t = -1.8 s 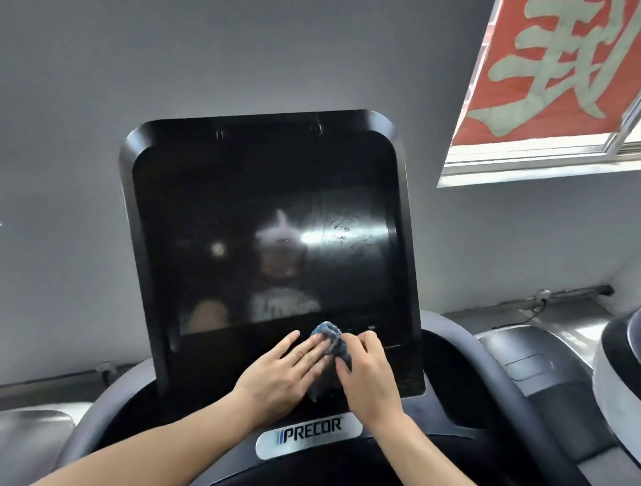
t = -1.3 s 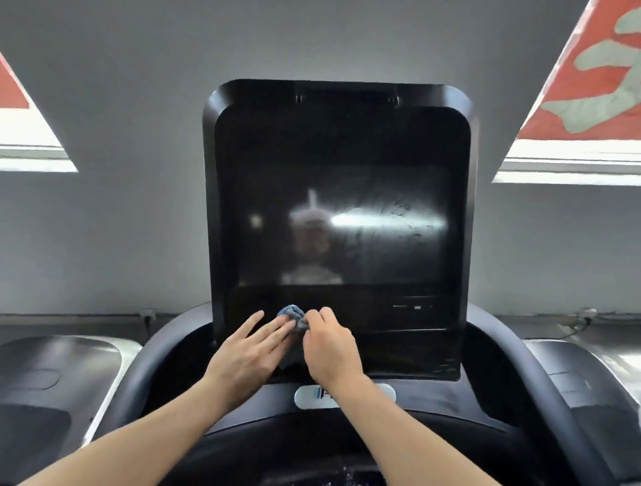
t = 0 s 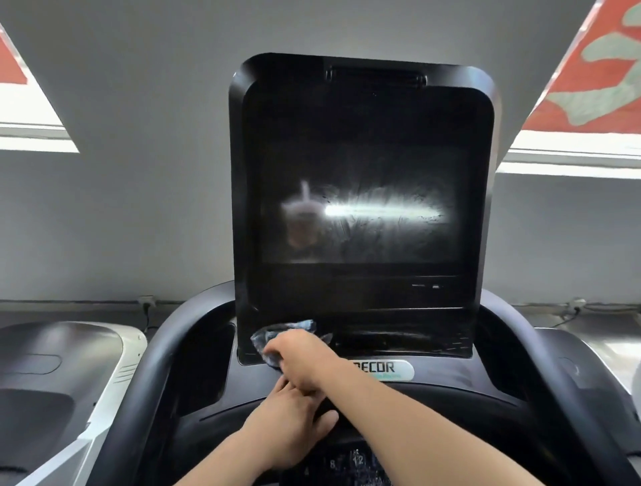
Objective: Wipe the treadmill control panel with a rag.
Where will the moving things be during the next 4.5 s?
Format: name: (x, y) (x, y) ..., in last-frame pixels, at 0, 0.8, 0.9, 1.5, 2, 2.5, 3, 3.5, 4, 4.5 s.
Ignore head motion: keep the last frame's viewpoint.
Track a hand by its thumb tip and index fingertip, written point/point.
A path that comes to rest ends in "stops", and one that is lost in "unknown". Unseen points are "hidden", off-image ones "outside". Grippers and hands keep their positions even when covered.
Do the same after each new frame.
blue-gray cleaning rag: (278, 337) (374, 336) (403, 336) (399, 352) (321, 361) (426, 366) (482, 397) outside outside outside
left hand: (334, 409)/(334, 380) (320, 383)/(313, 360) (337, 386)/(327, 361) (340, 383)/(334, 359) (281, 412)/(300, 382) (342, 403)/(353, 382) (473, 403)/(445, 357) outside/(563, 465) outside/(382, 436) outside/(384, 437)
right hand: (288, 362)/(278, 366) (358, 356)/(356, 344) (392, 352)/(389, 340) (374, 368)/(362, 350) (322, 397)/(304, 398) (430, 377)/(427, 374) (501, 369)/(473, 373) (543, 438)/(533, 434) outside outside

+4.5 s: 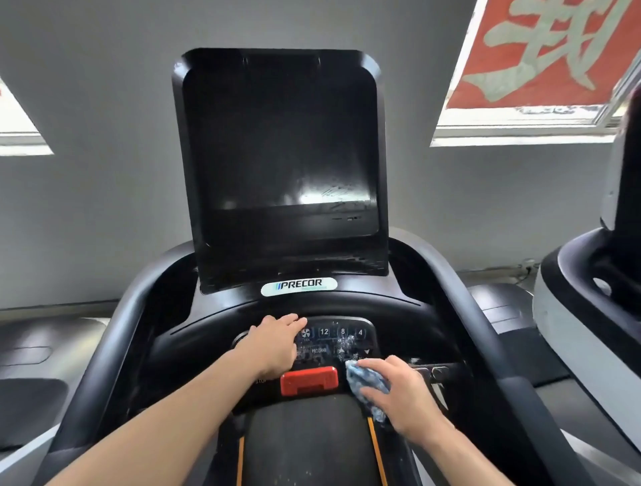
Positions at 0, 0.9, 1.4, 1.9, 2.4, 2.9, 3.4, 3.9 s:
blue-gray cleaning rag: (367, 384) (364, 336) (363, 337) (362, 326) (366, 354) (365, 336) (366, 342) (367, 376)
right hand: (363, 392)/(356, 369) (378, 385)/(369, 346) (380, 389)/(369, 346) (375, 371)/(368, 330) (388, 397)/(372, 359) (380, 389)/(370, 336) (382, 396)/(372, 343) (385, 427)/(369, 371)

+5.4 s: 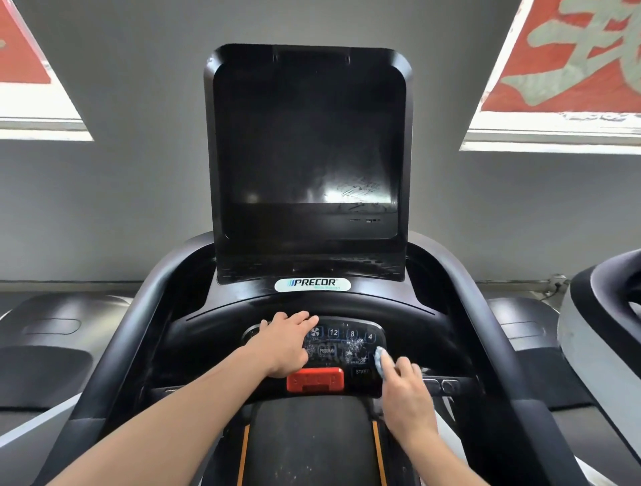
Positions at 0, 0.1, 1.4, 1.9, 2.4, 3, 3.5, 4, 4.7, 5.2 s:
blue-gray cleaning rag: (380, 361) (367, 366) (364, 345) (365, 325) (354, 367) (357, 350) (367, 370) (341, 308) (351, 322) (339, 319)
left hand: (303, 350)/(315, 315) (302, 350)/(316, 315) (302, 350)/(315, 315) (302, 350)/(314, 315) (301, 351)/(315, 315) (301, 351)/(314, 314) (311, 344)/(318, 312) (321, 313)/(343, 310) (350, 319)/(353, 320) (334, 318)/(334, 329)
right hand: (393, 393)/(381, 357) (386, 406)/(375, 369) (390, 371)/(375, 341) (389, 349)/(375, 317) (381, 396)/(362, 360) (381, 371)/(366, 344) (379, 373)/(368, 351) (371, 375)/(361, 353) (367, 351)/(369, 313) (367, 352)/(369, 314)

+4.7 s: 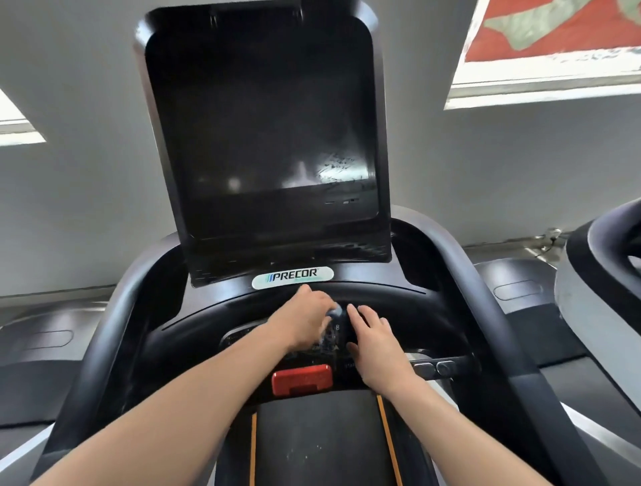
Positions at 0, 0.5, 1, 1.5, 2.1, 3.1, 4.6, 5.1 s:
blue-gray cleaning rag: (334, 316) (321, 314) (328, 315) (305, 314) (275, 320) (257, 332) (223, 390) (225, 389)
left hand: (332, 313)/(336, 313) (316, 313)/(316, 325) (317, 318)/(331, 317) (298, 316)/(295, 326) (265, 328)/(272, 331) (247, 333)/(248, 343) (220, 435)/(226, 396) (229, 431)/(228, 397)
right hand: (354, 344)/(353, 303) (354, 344)/(353, 304) (353, 345)/(353, 306) (351, 341)/(352, 303) (362, 364)/(352, 314) (355, 361)/(349, 308) (351, 358)/(347, 307) (349, 358)/(346, 306)

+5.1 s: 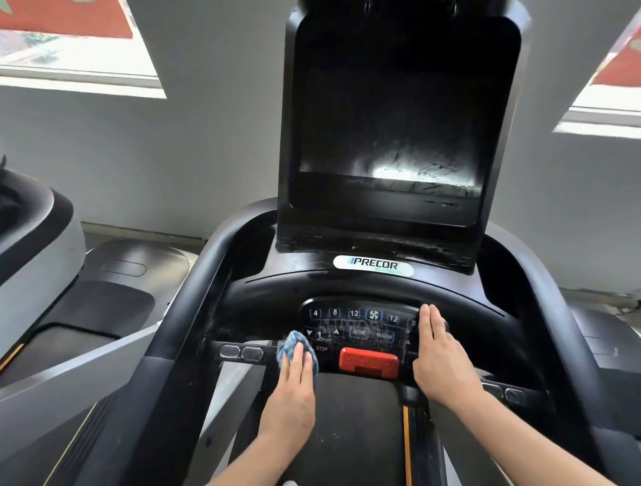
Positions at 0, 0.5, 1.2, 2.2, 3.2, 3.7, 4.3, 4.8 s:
blue-gray cleaning rag: (296, 350) (306, 331) (318, 335) (309, 355) (382, 343) (356, 343) (347, 346) (340, 323)
left hand: (295, 387)/(297, 357) (311, 374)/(304, 336) (322, 384)/(329, 340) (299, 399)/(319, 372) (336, 366)/(344, 329) (324, 359)/(326, 303) (322, 356)/(325, 302) (318, 358)/(324, 302)
right hand: (423, 356)/(430, 306) (422, 356)/(431, 306) (422, 356)/(431, 305) (423, 359)/(432, 307) (376, 351)/(369, 331) (369, 354)/(361, 347) (357, 364)/(350, 356) (352, 331)/(345, 328)

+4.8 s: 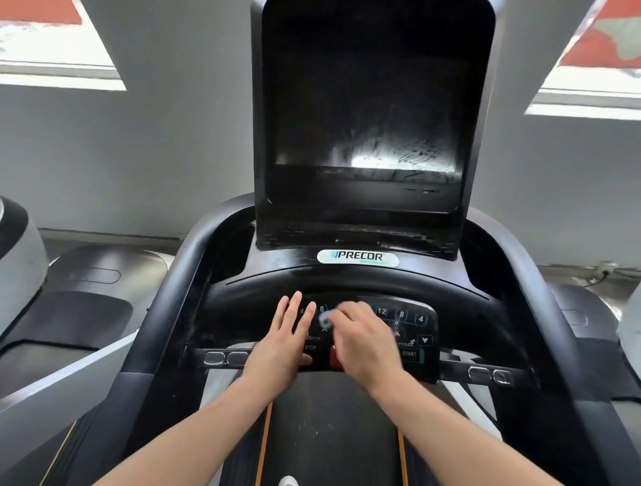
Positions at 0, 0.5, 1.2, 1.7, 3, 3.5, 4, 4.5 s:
blue-gray cleaning rag: (327, 321) (338, 321) (331, 335) (327, 336) (387, 327) (393, 323) (356, 305) (345, 306)
left hand: (308, 357)/(310, 300) (306, 355)/(309, 300) (310, 353)/(310, 299) (301, 356)/(310, 301) (316, 362)/(330, 306) (306, 368)/(331, 309) (299, 364)/(326, 313) (299, 367)/(322, 322)
right hand: (340, 328)/(333, 325) (349, 335)/(341, 328) (345, 327)/(340, 321) (341, 329)/(333, 319) (398, 330)/(389, 313) (402, 328)/(391, 312) (367, 330)/(354, 313) (354, 330)/(343, 320)

